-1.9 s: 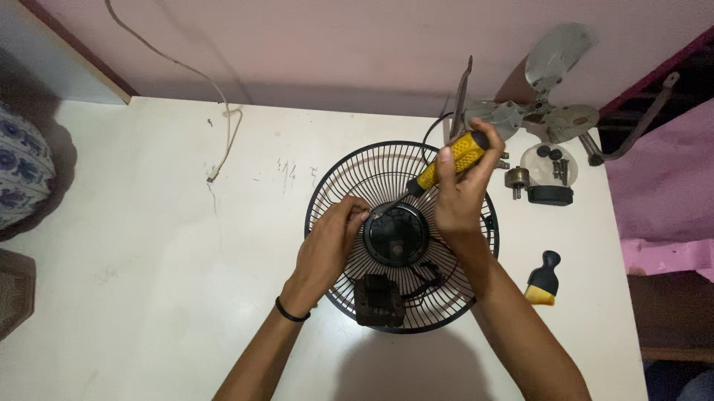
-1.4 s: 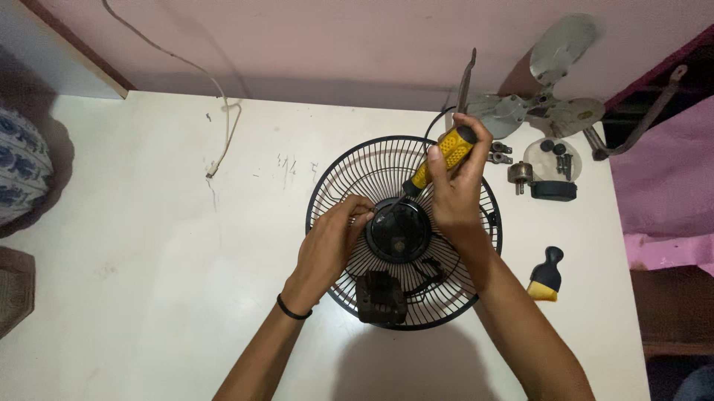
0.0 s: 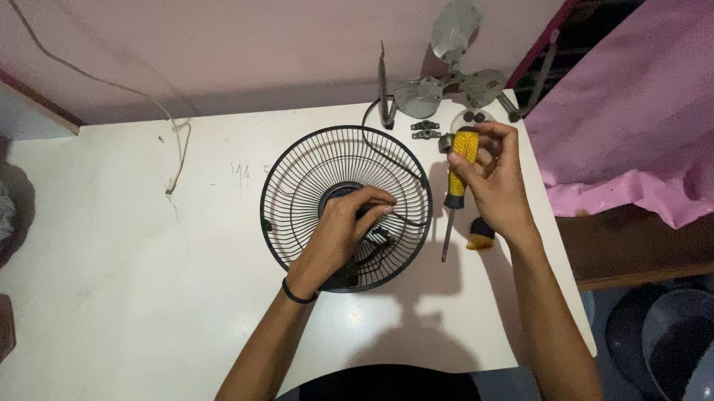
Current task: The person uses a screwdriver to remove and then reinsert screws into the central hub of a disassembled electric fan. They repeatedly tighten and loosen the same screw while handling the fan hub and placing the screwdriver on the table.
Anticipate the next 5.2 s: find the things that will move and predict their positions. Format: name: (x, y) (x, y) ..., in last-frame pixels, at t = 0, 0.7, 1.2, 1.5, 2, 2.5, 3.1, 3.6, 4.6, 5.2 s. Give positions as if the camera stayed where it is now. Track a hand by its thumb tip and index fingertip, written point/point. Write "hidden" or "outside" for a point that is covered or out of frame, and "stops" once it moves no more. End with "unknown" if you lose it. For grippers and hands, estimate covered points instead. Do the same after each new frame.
yellow and black screwdriver: (456, 187) (465, 223) (462, 219) (458, 225) (464, 226) stops
left hand: (388, 212)/(394, 202) (436, 203)/(433, 192) (452, 185)/(455, 176) (452, 179)/(450, 174) (456, 155)/(461, 154) (455, 146)/(460, 137) (456, 145)/(457, 140) (449, 151)/(452, 144) (449, 180)/(454, 169) (436, 202)/(440, 186)
right hand: (455, 158)/(479, 128) (451, 201)/(463, 175) (449, 199)/(454, 187) (449, 204)/(455, 186) (479, 180)/(478, 166) (481, 143)/(481, 138) (479, 147)/(477, 141) (476, 145)/(478, 135) (462, 194)/(463, 180) (454, 202)/(463, 185)

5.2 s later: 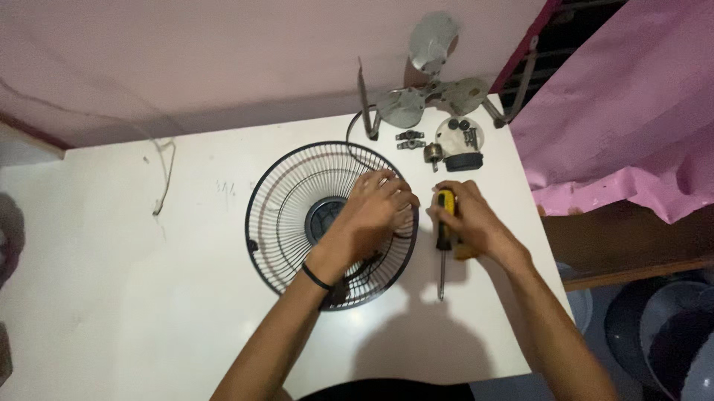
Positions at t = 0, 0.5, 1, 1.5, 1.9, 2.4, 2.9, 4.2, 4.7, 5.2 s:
yellow and black screwdriver: (444, 233) (440, 227) (363, 189) (324, 165) (324, 162) (319, 166) (302, 174) (296, 178) stops
left hand: (411, 215)/(415, 199) (317, 220)/(319, 211) (312, 215)/(313, 211) (321, 225)/(317, 206) (318, 225)/(317, 207) (317, 225)/(316, 208) stops
right hand: (434, 211)/(443, 194) (444, 196)/(453, 167) (376, 167)/(399, 136) (338, 152)/(359, 120) (342, 152)/(363, 122) (337, 160)/(358, 134) (324, 180)/(332, 146) (310, 186)/(317, 153) (311, 189)/(321, 152) (302, 190)/(312, 155)

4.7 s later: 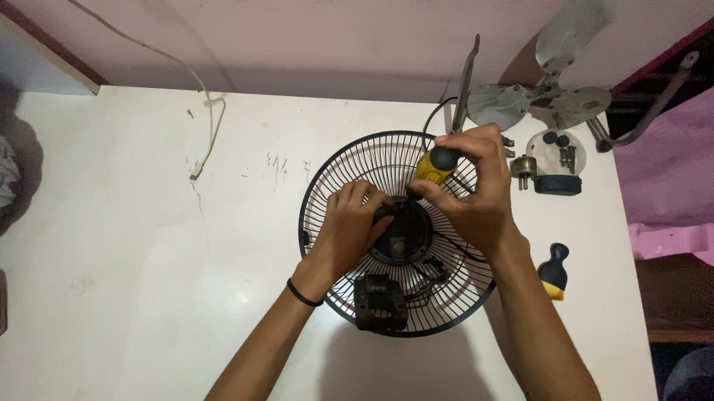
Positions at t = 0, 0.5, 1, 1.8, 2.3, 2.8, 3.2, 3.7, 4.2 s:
left hand: (388, 221)/(387, 201) (388, 222)/(385, 198) (388, 220)/(384, 198) (389, 219)/(374, 212) (389, 219)/(377, 212) (389, 218)/(379, 201) (388, 218)/(375, 209) (389, 214)/(377, 205) (386, 219)/(381, 202)
right hand: (410, 186)/(443, 145) (402, 186)/(433, 146) (406, 189)/(437, 153) (401, 197)/(434, 152) (404, 190)/(436, 153) (398, 195)/(436, 154) (397, 195)/(436, 154) (398, 196)/(433, 153) (405, 199)/(420, 153)

